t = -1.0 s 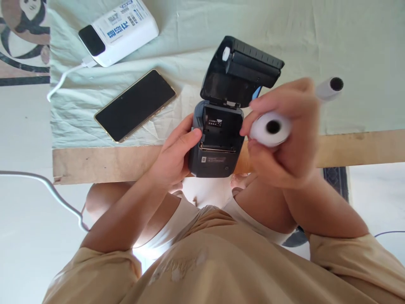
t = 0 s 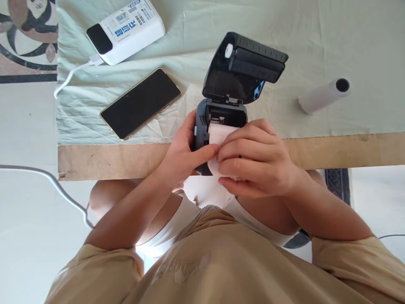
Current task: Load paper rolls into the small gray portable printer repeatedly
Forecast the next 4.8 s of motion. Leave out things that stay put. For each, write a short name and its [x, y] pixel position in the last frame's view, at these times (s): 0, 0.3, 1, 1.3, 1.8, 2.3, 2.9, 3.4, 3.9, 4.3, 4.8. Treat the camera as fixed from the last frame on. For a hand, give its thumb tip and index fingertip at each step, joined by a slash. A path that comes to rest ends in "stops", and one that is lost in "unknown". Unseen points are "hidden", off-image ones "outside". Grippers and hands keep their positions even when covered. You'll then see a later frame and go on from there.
small gray portable printer: [218, 131] [223, 135] [221, 132] [221, 135] [223, 136] [224, 134] [224, 135] [223, 135] [225, 134] stops
thick white paper roll with small core: [221, 138] [227, 142] hidden hidden hidden hidden hidden hidden hidden hidden [230, 136]
left hand: [220, 141]/[213, 111] [223, 153]/[205, 100] [218, 153]/[205, 97] [212, 139]/[203, 97] [214, 143]/[208, 101] [221, 136]/[211, 102] [217, 129]/[211, 104] [215, 132]/[210, 104] [202, 110]/[212, 103] [202, 108]/[215, 110] [220, 127]/[218, 105]
right hand: [222, 173]/[225, 177] [263, 104]/[289, 37] [226, 149]/[225, 114] [225, 157]/[221, 105] [227, 157]/[222, 104] [227, 158]/[225, 103] [228, 157]/[224, 103] [225, 154]/[224, 103] [228, 152]/[227, 104] [232, 164]/[221, 113] [282, 87]/[273, 95]

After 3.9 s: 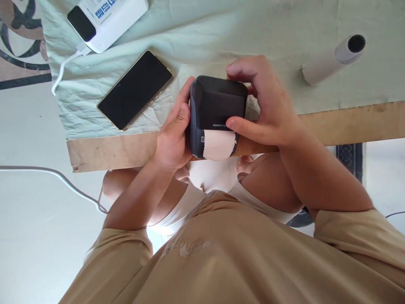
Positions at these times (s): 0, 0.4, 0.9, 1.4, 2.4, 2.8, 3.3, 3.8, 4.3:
thick white paper roll with small core: hidden hidden [223, 117] [223, 121] [263, 77] stops
thin white paper roll with wide black core: [333, 60] [333, 60] [333, 60] [333, 60] [333, 60] [338, 57] [357, 47] [244, 101] [224, 111]
left hand: [190, 91]/[201, 82] [190, 88]/[205, 90] [209, 106]/[209, 84] [205, 111]/[213, 87] [203, 98]/[207, 86] [201, 98]/[208, 85] [200, 94]/[203, 78] [205, 105]/[205, 82] [199, 104]/[200, 84]
right hand: [219, 132]/[217, 81] [224, 144]/[210, 91] [274, 53]/[266, 64] [229, 123]/[215, 107] [266, 92]/[273, 53] [316, 76]/[337, 37] [368, 44]/[336, 24] [232, 117]/[219, 91] [236, 107]/[223, 116]

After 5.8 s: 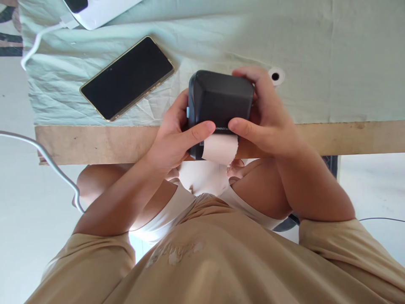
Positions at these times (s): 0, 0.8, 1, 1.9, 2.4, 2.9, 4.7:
small gray portable printer: [219, 112] [223, 113] [222, 113] [219, 113] [219, 121] [216, 116] [216, 119]
thin white paper roll with wide black core: hidden hidden hidden [223, 109] [265, 127] [340, 64] hidden
left hand: [217, 110]/[211, 98] [217, 109]/[218, 90] [196, 83]/[213, 91] [202, 93]/[212, 95] [203, 106]/[215, 99] [199, 99]/[209, 98] [204, 102]/[209, 99]
right hand: [224, 123]/[224, 84] [230, 138]/[223, 80] [222, 130]/[227, 77] [258, 87]/[259, 100] [264, 129]/[271, 93] [307, 86]/[325, 58] unknown

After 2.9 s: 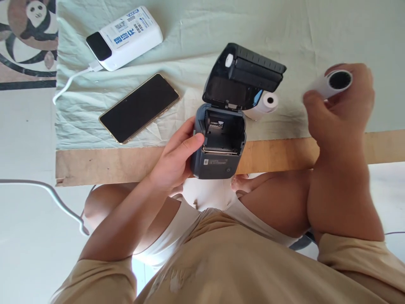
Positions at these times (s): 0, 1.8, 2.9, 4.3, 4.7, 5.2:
thick white paper roll with small core: [263, 105] hidden [223, 143] hidden hidden [228, 140]
thin white paper roll with wide black core: [328, 86] hidden hidden [306, 104] stops
left hand: [204, 126]/[212, 123] [209, 128]/[212, 123] [219, 147]/[205, 110] [213, 127]/[212, 118] [195, 113]/[210, 123] [211, 117]/[218, 115]

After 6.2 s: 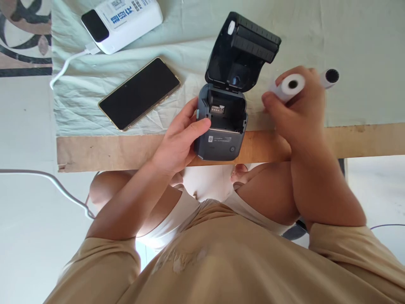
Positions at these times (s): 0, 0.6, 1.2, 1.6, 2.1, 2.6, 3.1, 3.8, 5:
thick white paper roll with small core: [287, 89] [274, 89] stops
thin white paper roll with wide black core: [328, 79] [328, 79] [338, 71] [320, 92] [235, 98] [228, 111] [224, 121] hidden hidden
left hand: [215, 111]/[212, 100] [214, 112]/[212, 103] [216, 109]/[212, 101] [219, 111]/[215, 103] [215, 115]/[212, 100] [216, 119]/[211, 101] [223, 137]/[213, 102] [211, 124]/[206, 99] [218, 125]/[212, 111]
right hand: [256, 96]/[273, 91] [319, 92]/[334, 57] [309, 90]/[349, 38] [277, 124]/[301, 57] [236, 114]/[224, 89] [238, 112]/[229, 117] [232, 137]/[232, 134] [224, 138]/[225, 93] [222, 141]/[223, 88]

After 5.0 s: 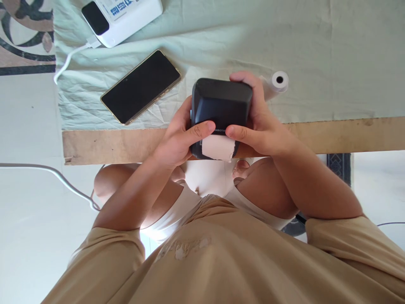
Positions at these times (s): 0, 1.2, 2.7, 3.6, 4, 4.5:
thin white paper roll with wide black core: hidden hidden hidden [219, 108] [238, 112] [336, 65]
left hand: [217, 117]/[212, 104] [217, 118]/[216, 106] [199, 96]/[200, 107] [206, 106]/[210, 101] [205, 111]/[209, 102] [197, 112]/[208, 98]

